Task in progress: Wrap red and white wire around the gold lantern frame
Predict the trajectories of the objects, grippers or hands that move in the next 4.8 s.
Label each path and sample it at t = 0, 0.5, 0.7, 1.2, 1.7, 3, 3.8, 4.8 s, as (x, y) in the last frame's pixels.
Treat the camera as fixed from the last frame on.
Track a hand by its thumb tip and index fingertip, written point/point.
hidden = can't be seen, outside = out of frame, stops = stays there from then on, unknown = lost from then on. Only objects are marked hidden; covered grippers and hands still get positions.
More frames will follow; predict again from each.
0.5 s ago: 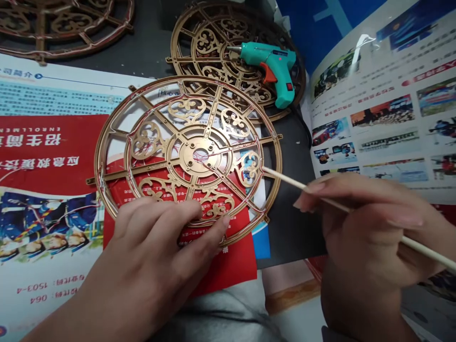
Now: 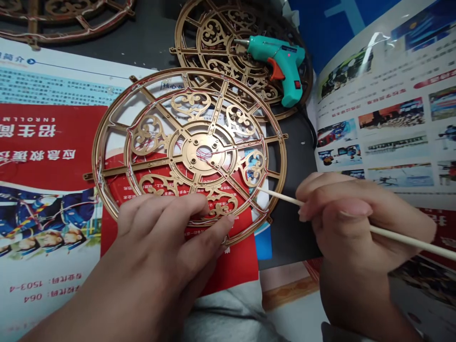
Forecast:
thin wooden stick: hidden (351, 233) (360, 238) (390, 265) (401, 236) (391, 244) (392, 249) (383, 261)

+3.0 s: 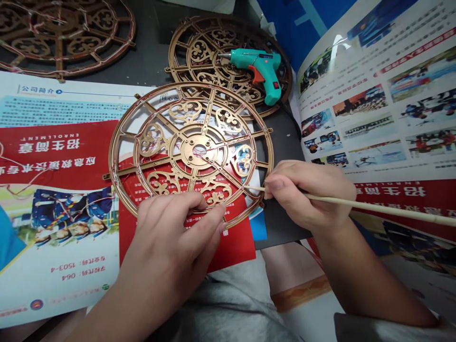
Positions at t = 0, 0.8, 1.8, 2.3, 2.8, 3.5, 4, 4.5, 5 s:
thin wooden stick: (348, 202) (348, 206) (342, 216) (339, 202) (322, 179) (328, 178) (338, 178) (330, 183) (324, 182)
left hand: (210, 223)/(223, 212) (211, 222)/(224, 211) (211, 223)/(226, 209) (213, 224)/(225, 208) (212, 225)/(226, 209) (214, 224)/(230, 206) (218, 220)/(237, 202) stops
right hand: (264, 184)/(269, 196) (263, 188)/(266, 199) (256, 193)/(261, 203) (248, 184)/(267, 201) (235, 179)/(261, 196) (257, 167)/(270, 187) (264, 164)/(271, 183) (259, 170)/(272, 190) (253, 169)/(273, 190)

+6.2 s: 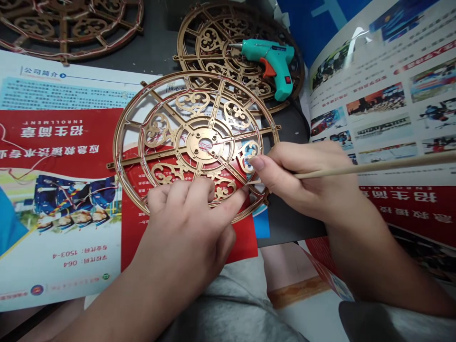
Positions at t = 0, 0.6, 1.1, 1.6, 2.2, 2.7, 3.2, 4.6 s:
thin wooden stick: (348, 170) (386, 175) (421, 180) (396, 177) (375, 171) (379, 166) (396, 159) (362, 159)
left hand: (222, 217)/(242, 198) (230, 219)/(241, 193) (237, 215)/(242, 191) (241, 214)/(245, 192) stops
right hand: (250, 162)/(279, 185) (300, 152)/(299, 187) (340, 142)/(317, 185) (290, 157)/(291, 186) (261, 158)/(300, 184) (255, 159)/(295, 186) (292, 140)/(300, 179) (273, 145)/(306, 177)

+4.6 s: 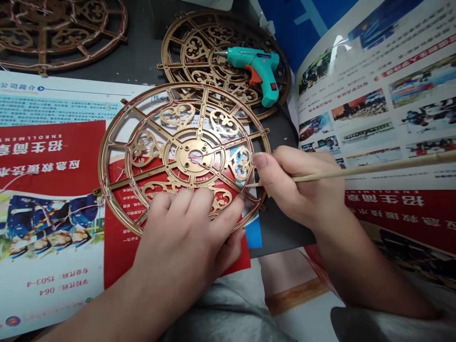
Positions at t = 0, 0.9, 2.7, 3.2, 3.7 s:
thin wooden stick: (346, 172) (363, 172) hidden hidden (253, 259)
left hand: (232, 224)/(237, 201) (230, 223)/(238, 200) (175, 254)/(185, 232) (176, 256)/(184, 230) (181, 252)/(185, 227)
right hand: (258, 157)/(294, 189) (314, 134)/(297, 179) unknown

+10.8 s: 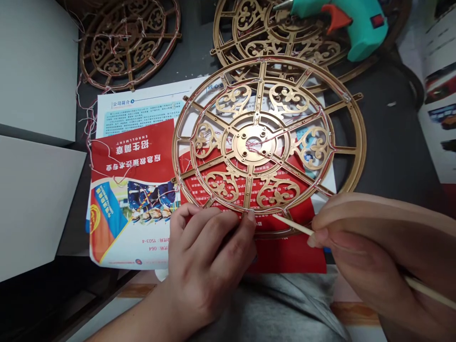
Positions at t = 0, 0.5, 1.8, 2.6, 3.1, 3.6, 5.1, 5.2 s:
thin wooden stick: (365, 260) (362, 260) (361, 260) hidden hidden (377, 257) (361, 265) (364, 268)
right hand: (341, 228)/(331, 248) (337, 239)/(324, 240) (331, 226)/(322, 241) unknown

